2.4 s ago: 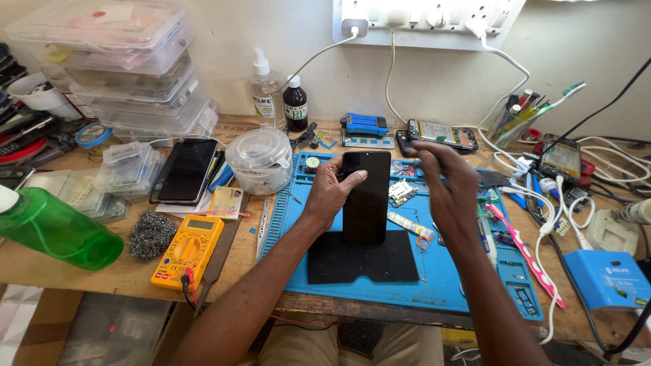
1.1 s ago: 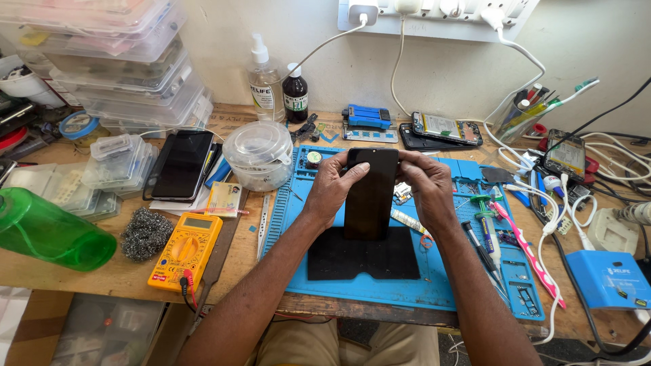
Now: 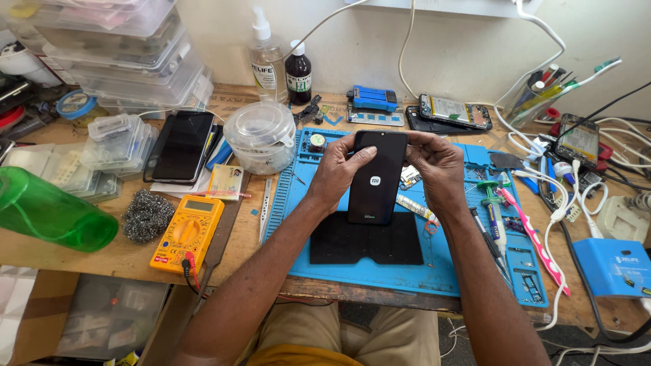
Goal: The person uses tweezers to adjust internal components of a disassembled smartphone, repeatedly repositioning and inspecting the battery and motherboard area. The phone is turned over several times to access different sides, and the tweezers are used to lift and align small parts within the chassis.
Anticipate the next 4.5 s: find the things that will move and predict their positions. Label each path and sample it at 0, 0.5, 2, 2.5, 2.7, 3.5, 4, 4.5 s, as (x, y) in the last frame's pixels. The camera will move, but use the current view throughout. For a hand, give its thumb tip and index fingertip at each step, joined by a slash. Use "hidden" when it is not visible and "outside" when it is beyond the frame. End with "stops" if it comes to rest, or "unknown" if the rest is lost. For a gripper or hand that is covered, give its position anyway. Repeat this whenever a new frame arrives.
black smartphone with open back: (375, 178) (375, 179) (376, 177) (375, 178) (375, 177) (377, 193) (382, 242) (375, 259)
left hand: (374, 150)/(382, 147) (374, 150)/(382, 147) (360, 139)/(375, 141) (361, 140)/(376, 141) (362, 140)/(378, 141) (374, 186)/(377, 176) (363, 259)/(383, 244) (350, 272)/(364, 262)
right hand: (404, 150)/(404, 136) (404, 150)/(403, 137) (405, 150)/(404, 135) (404, 150)/(404, 135) (404, 150)/(404, 135) (407, 173)/(404, 144) (411, 240)/(411, 219) (411, 264)/(413, 244)

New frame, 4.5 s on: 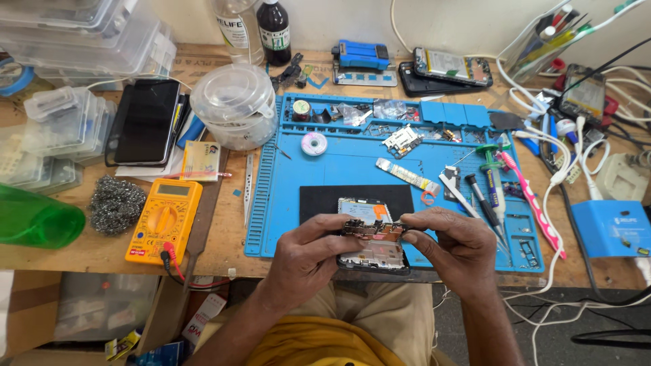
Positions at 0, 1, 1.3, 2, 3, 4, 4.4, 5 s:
black smartphone with open back: (370, 236) (372, 233) (373, 235) (363, 247) (374, 213) (324, 196) (323, 199) (329, 201)
left hand: (344, 251)/(359, 241) (352, 250)/(347, 233) (355, 250)/(347, 234) (340, 263)/(325, 245) (357, 212)/(349, 191) (264, 170)/(312, 136) (265, 169)/(324, 139) (274, 171)/(323, 142)
right hand: (408, 239)/(410, 218) (409, 237)/(416, 217) (411, 232)/(414, 213) (399, 274)/(399, 267) (398, 232)/(408, 209) (346, 179)/(335, 158) (344, 181)/(328, 162) (345, 191)/(324, 168)

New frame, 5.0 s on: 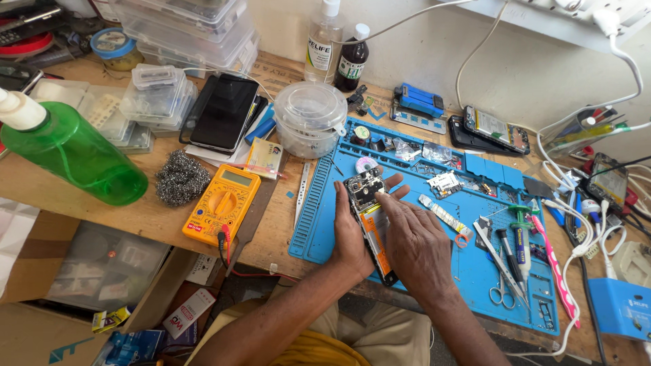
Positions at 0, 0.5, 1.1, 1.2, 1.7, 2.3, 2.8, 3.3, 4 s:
black smartphone with open back: (374, 225) (379, 226) (379, 226) (379, 225) (383, 226) (386, 225) (406, 220) (424, 228) (432, 229)
left hand: (331, 185)/(380, 170) (332, 182)/(390, 169) (338, 186)/(389, 173) (338, 183)/(393, 171) (344, 183)/(401, 178) (354, 176)/(394, 167) (402, 193)/(403, 170) (424, 216)/(434, 200) (435, 217)/(447, 200)
right hand: (395, 219)/(383, 194) (395, 211)/(404, 187) (392, 204)/(398, 184) (393, 206)/(395, 186) (404, 218)/(401, 190) (406, 225)/(412, 192) (414, 236)/(427, 216) (425, 241)/(435, 223) (421, 243)/(428, 230)

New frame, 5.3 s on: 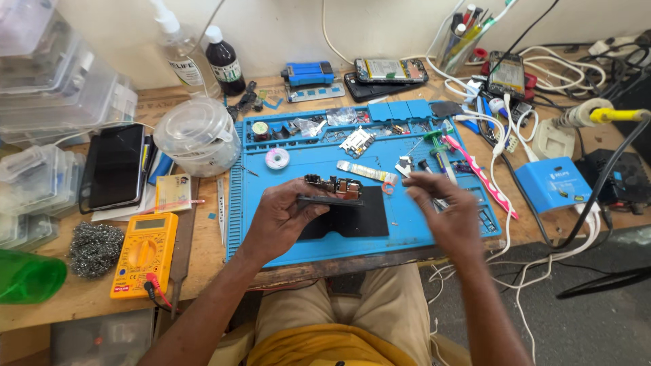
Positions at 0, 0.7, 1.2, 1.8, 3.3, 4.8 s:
black smartphone with open back: (334, 201) (336, 211) (324, 216) (318, 214) (319, 208) (318, 205)
long silver tweezers: (429, 200) (465, 207) (446, 238) (433, 242) stops
left hand: (326, 208)/(326, 200) (324, 226)/(340, 211) (313, 232)/(327, 216) (312, 229)/(320, 213) (314, 223)/(321, 207) (314, 220)/(321, 205)
right hand: (404, 197)/(407, 176) (461, 190)/(464, 170) (403, 236)/(418, 223) (387, 235)/(403, 226) (382, 230)/(398, 223) (380, 228)/(398, 221)

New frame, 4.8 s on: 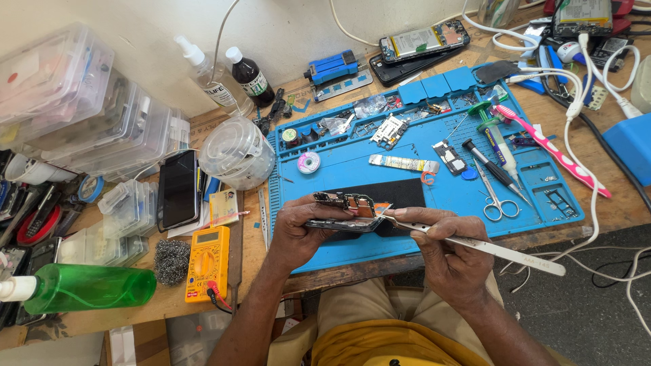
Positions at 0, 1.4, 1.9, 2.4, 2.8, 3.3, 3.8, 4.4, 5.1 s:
black smartphone with open back: (348, 213) (349, 215) (344, 211) (345, 211) (345, 213) (344, 212) (344, 212) (344, 210) (364, 261)
long silver tweezers: (476, 244) (477, 248) (471, 244) (467, 243) (465, 245) (466, 245) (467, 244) (468, 241) (494, 281)
left hand: (345, 230)/(350, 214) (345, 231)/(350, 217) (342, 227)/(346, 212) (343, 228)/(346, 211) (342, 230)/(345, 213) (342, 229)/(345, 212) (342, 228)/(345, 212) (343, 227)/(346, 211) (332, 291)/(322, 296)
right hand: (416, 234)/(435, 226) (424, 240)/(445, 231) (418, 235)/(436, 227) (414, 234)/(430, 227) (413, 236)/(430, 228) (414, 236)/(432, 228) (414, 235)/(431, 226) (417, 233)/(434, 226) (491, 280)/(496, 268)

